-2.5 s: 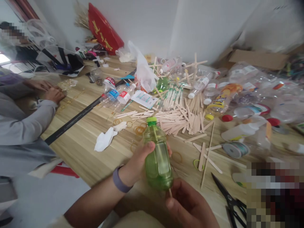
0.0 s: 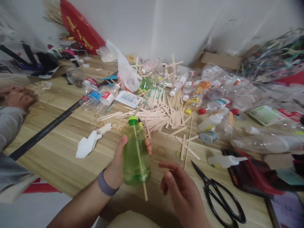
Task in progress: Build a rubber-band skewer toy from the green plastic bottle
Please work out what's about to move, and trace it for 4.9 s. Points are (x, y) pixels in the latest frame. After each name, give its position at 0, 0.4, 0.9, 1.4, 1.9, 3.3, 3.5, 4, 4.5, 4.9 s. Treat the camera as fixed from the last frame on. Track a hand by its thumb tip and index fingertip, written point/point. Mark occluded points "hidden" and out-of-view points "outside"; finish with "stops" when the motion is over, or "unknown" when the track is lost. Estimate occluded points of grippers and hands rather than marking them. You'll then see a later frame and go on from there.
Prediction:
green plastic bottle with skewer through it: (136, 153) (138, 158) (136, 156) (138, 156) (144, 162) (143, 150) stops
thin string: hidden (149, 154) (175, 156) (192, 165) (181, 165) (179, 171) (182, 169) (179, 172) (177, 167) (177, 167)
left hand: (127, 135)/(145, 136) (130, 137)/(150, 139) (132, 138)/(150, 142) (137, 140)/(152, 143) (151, 148)/(155, 151) (178, 172)/(183, 171) (175, 169)/(177, 171) (176, 171)/(175, 178) (176, 166)/(173, 175) (175, 166)/(172, 175)
right hand: (165, 170)/(158, 167) (151, 161)/(149, 165) (208, 169)/(205, 173) (233, 182)/(228, 186) (205, 177)/(199, 181) (183, 174)/(180, 180) (188, 170)/(189, 178) (185, 170)/(183, 175) (182, 157)/(180, 160) (181, 159)/(178, 159)

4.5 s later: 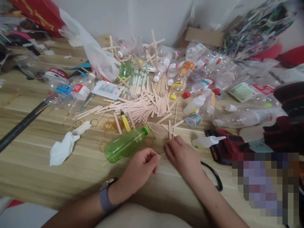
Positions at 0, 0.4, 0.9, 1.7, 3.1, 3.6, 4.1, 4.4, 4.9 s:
thin string: (162, 155) (162, 155) (160, 157) (162, 157) (164, 161) (165, 168) hidden hidden hidden
small green plastic ring: (166, 142) (164, 144) (162, 153) (162, 154) (165, 161) (166, 169) (167, 175) (168, 176) (167, 171)
left hand: (161, 155)/(158, 164) (160, 155)/(157, 165) (161, 154)/(158, 162) (163, 155)/(162, 161) (160, 163)/(162, 163) (162, 169)/(163, 170) (163, 172)/(163, 177) (164, 171)/(165, 176) (166, 172)/(165, 176)
right hand: (167, 144)/(166, 147) (166, 146)/(164, 147) (168, 158)/(165, 160) (167, 157)/(166, 159) (171, 158)/(167, 159) (170, 159)/(164, 160) (165, 156)/(164, 159) (166, 157)/(164, 159) (167, 157)/(163, 158)

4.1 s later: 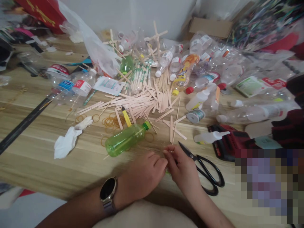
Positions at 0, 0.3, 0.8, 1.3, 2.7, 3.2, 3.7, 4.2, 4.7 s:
thin string: hidden hidden hidden (166, 160) (162, 163) (165, 166) (162, 164) stops
small green plastic ring: (168, 170) (168, 171) (167, 166) (167, 156) (167, 162) hidden hidden hidden hidden
left hand: (163, 166)/(163, 171) (164, 166)/(165, 171) (166, 166)/(165, 170) (165, 160)/(164, 161) (159, 163)/(158, 171) (164, 168)/(168, 172) (162, 161)/(161, 167) (160, 164)/(160, 170) (159, 162)/(161, 169)
right hand: (165, 151)/(164, 153) (166, 152)/(165, 154) (168, 151)/(164, 153) (165, 162)/(163, 167) (170, 174)/(164, 172) (170, 166)/(165, 168) (165, 165)/(162, 165) (167, 168)/(163, 168) (168, 167)/(165, 172)

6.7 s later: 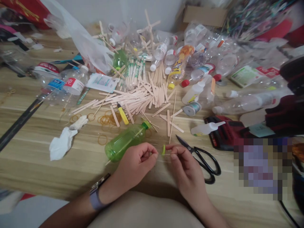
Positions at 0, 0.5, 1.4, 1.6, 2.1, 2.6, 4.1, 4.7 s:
thin string: (164, 155) (162, 157) (158, 149) (160, 150) (161, 155) (160, 151) (162, 159) (163, 161)
small green plastic ring: (164, 150) (163, 151) (156, 154) (159, 149) (155, 159) (161, 153) (162, 159) (164, 157)
left hand: (156, 154)/(156, 158) (156, 153)/(160, 161) (159, 147)/(156, 155) (156, 146)/(154, 153) (153, 147)/(154, 155) (154, 151)/(156, 154) (157, 156)/(160, 158) (161, 160)/(159, 164)
right hand: (173, 153)/(170, 157) (170, 153)/(166, 158) (163, 154)/(162, 156) (167, 155)/(165, 156) (166, 157)/(163, 162) (168, 153)/(165, 154) (164, 154)/(164, 154) (169, 153)/(168, 154)

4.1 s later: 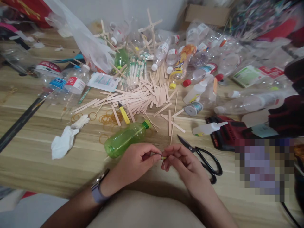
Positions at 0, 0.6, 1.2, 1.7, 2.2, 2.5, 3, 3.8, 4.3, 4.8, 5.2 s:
small green plastic ring: (163, 158) (165, 156) (163, 153) (162, 154) (162, 151) (158, 149) (161, 148) (161, 153) stops
left hand: (159, 155)/(161, 158) (163, 160)/(161, 164) (161, 155)/(159, 159) (157, 159)/(158, 165) (156, 153)/(155, 160) (158, 151)/(155, 158) (160, 154)/(162, 159) (156, 158)/(157, 164) (156, 157)/(158, 161) stops
right hand: (166, 154)/(166, 153) (170, 153)/(170, 154) (168, 157)/(164, 158) (170, 161)/(165, 164) (170, 156)/(166, 159) (167, 158)/(165, 162) (163, 157)/(168, 162) (166, 152)/(168, 157) (164, 158)/(162, 160) (165, 158)/(165, 164) (164, 158)/(165, 164)

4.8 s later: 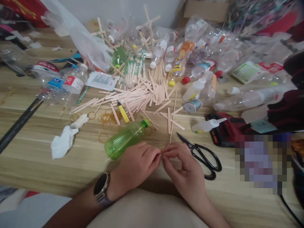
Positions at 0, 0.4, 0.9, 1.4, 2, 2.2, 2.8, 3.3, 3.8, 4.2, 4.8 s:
thin string: (161, 153) (162, 153) (160, 153) (162, 154) (161, 152) (160, 152) (160, 150) (155, 148) stops
small green plastic ring: (161, 149) (161, 149) (161, 149) (161, 151) (160, 154) (159, 156) (160, 154) (158, 154) (157, 154) hidden hidden
left hand: (158, 153)/(158, 158) (159, 154)/(159, 158) (157, 153)/(158, 157) (157, 152)/(157, 156) (157, 148)/(157, 153) (155, 147)/(156, 152) (156, 148)/(149, 159) (152, 144)/(147, 155) (150, 143)/(144, 156) (151, 143)/(145, 155) (154, 144)/(148, 157)
right hand: (164, 155)/(164, 161) (164, 155)/(164, 161) (165, 153)/(163, 155) (167, 156)/(165, 158) (168, 157)/(167, 163) (168, 155)/(165, 161) (170, 147)/(169, 153) (159, 157)/(157, 162) (162, 151)/(160, 154) (157, 155)/(154, 156) (157, 158)/(154, 158)

